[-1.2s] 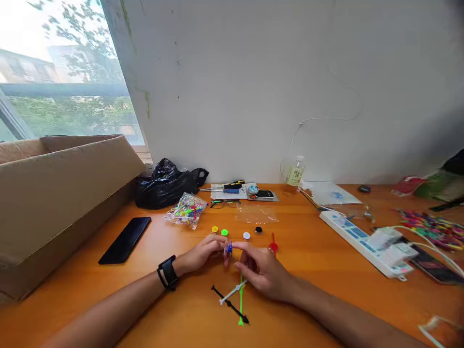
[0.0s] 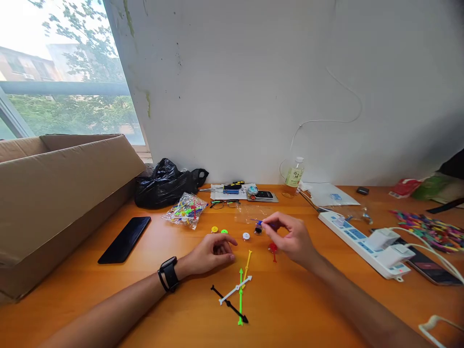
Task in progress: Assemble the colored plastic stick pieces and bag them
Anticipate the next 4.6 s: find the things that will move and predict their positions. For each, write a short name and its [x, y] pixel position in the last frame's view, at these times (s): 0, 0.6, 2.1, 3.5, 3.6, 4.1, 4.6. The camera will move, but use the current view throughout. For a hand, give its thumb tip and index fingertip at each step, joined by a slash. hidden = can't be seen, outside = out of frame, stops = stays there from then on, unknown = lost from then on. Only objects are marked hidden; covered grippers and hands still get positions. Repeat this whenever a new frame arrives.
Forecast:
blue plastic arrow spinner: [260, 223] [289, 251] [281, 248] stops
black plastic arrow stick: [229, 304] [229, 304] [234, 287] hidden hidden [233, 250] [232, 246]
green plastic arrow stick: [241, 296] [241, 296] [239, 284] [239, 260] [236, 261] [230, 266] [232, 265]
yellow plastic arrow stick: [246, 271] [246, 271] [250, 261] [239, 251] [238, 251] [235, 257] [237, 255]
white plastic arrow stick: [236, 290] [236, 290] hidden [233, 254] [232, 251] [233, 263] [236, 261]
left hand: [239, 258]/[237, 250] [238, 258]/[236, 258] [248, 306]/[256, 288] [236, 257]/[223, 264] [234, 253]/[225, 261] [233, 252]/[229, 263] [233, 250]/[239, 253]
right hand: [263, 224]/[264, 227] [295, 261]/[301, 248] [294, 261]/[283, 247] [285, 238]/[282, 238] [284, 234]/[283, 238] [265, 237]/[258, 231] [262, 240]/[256, 232]

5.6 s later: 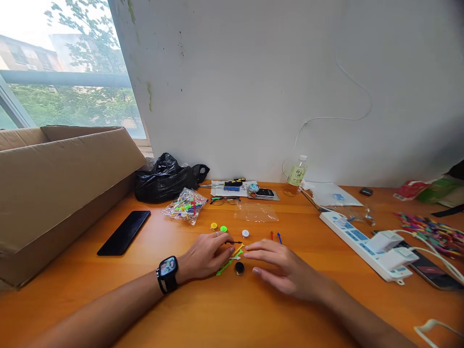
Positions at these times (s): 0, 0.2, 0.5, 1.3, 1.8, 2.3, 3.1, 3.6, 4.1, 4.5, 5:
black plastic arrow stick: [231, 242] [234, 245] [237, 249] [240, 249] [239, 247] [240, 257] [241, 263] [245, 252] [241, 258] [241, 263] [241, 264]
left hand: [233, 248]/[235, 249] [230, 248]/[239, 250] [231, 253]/[242, 245] [234, 251]/[228, 256] [234, 247]/[227, 253] [236, 257]/[221, 266] [239, 263]/[223, 272] [237, 258]/[233, 248] [234, 253]/[221, 265] [240, 260]/[229, 270] [239, 260]/[227, 271]
right hand: [257, 271]/[242, 260] [257, 264]/[245, 248] [255, 264]/[243, 254] [264, 252]/[251, 249] [261, 251]/[249, 248] [258, 259]/[248, 260] [253, 257]/[258, 268] [252, 249]/[259, 262] [251, 254]/[259, 264] [251, 266]/[257, 271] [250, 266]/[257, 270]

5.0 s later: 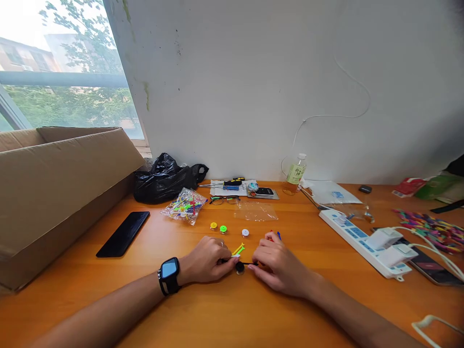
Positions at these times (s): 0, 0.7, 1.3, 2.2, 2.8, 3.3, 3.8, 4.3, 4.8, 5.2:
left hand: [239, 260]/[228, 271] [238, 259]/[225, 269] [237, 266]/[233, 267] [233, 256]/[222, 268] [241, 283]/[240, 273] [243, 275]/[234, 278] [242, 272]/[233, 278] [240, 270]/[230, 277] [242, 269]/[235, 272] [240, 264]/[235, 267]
right hand: [250, 265]/[257, 269] [251, 268]/[257, 272] [252, 266]/[257, 270] [257, 257]/[256, 259] [252, 270]/[245, 262] [249, 275]/[246, 270] [249, 267]/[245, 270] [248, 267]/[244, 269] [247, 266]/[244, 267] [242, 274]/[241, 262]

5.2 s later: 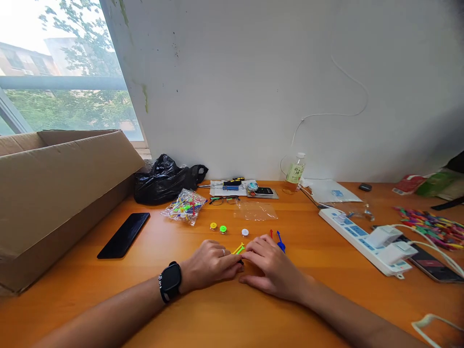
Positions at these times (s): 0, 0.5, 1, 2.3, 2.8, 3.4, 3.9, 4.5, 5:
black plastic arrow stick: hidden [240, 260] [242, 257] hidden [242, 264] [247, 274] [249, 280] [248, 261] [248, 269]
black round plastic base: hidden [240, 263] [241, 260] hidden [246, 269] [247, 277] [247, 282] [248, 269] [248, 272]
left hand: [239, 263]/[234, 266] [238, 263]/[239, 260] [239, 262]/[239, 263] [246, 287]/[251, 283] [247, 276]/[245, 266] [249, 287]/[245, 280] [251, 292]/[247, 288] [248, 276]/[247, 269] [244, 275]/[246, 272]
right hand: [241, 274]/[241, 261] [243, 267]/[241, 261] [248, 255]/[243, 262] [249, 269]/[255, 277] [250, 264]/[255, 271] [246, 271]/[250, 275] [250, 280]/[249, 289] [251, 263]/[251, 267] [250, 267]/[253, 272]

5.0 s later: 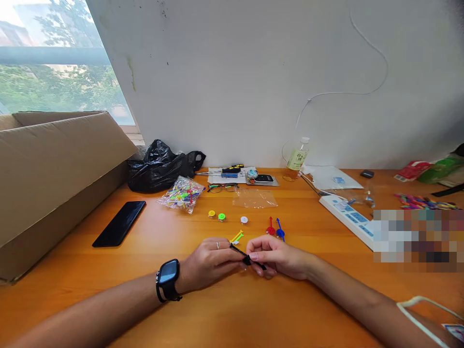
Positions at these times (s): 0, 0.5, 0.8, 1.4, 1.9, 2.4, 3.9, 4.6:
black round plastic base: [247, 261] [249, 268] [248, 265] [248, 258] [244, 250] [244, 264] [247, 265] [246, 253]
left hand: [244, 265]/[246, 261] [242, 274]/[251, 270] [244, 270]/[250, 269] [248, 273]/[244, 264] [248, 257]/[241, 257] [246, 275]/[242, 267] [243, 273]/[244, 270] [240, 260]/[244, 257]
right hand: [249, 256]/[252, 261] [252, 264]/[250, 259] [249, 261]/[239, 257] [248, 261]/[247, 253] [246, 254]/[246, 246] [248, 274]/[247, 259] [252, 274]/[251, 274] [248, 257]/[254, 266]

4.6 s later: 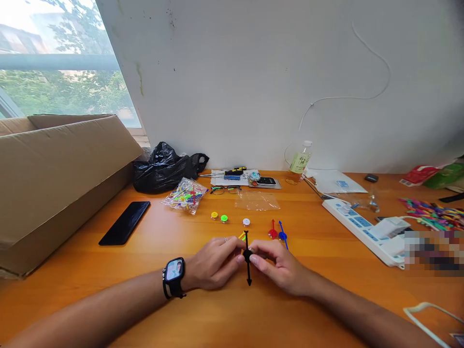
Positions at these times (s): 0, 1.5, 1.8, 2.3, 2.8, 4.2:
black plastic arrow stick: [248, 256] [232, 225] [233, 226] [234, 227] [236, 228] [242, 247]
black round plastic base: [248, 254] [232, 225] [233, 227] [234, 227] [235, 229] [242, 247]
left hand: [243, 260]/[246, 258] [232, 230]/[228, 232] [235, 231]/[230, 232] [236, 234]/[231, 232] [236, 234]/[233, 231] [246, 253]/[241, 249]
right hand: [250, 258]/[256, 267] [304, 326]/[263, 312] [299, 339]/[253, 311] [298, 342]/[251, 309] [296, 341]/[250, 307] [268, 225]/[257, 234]

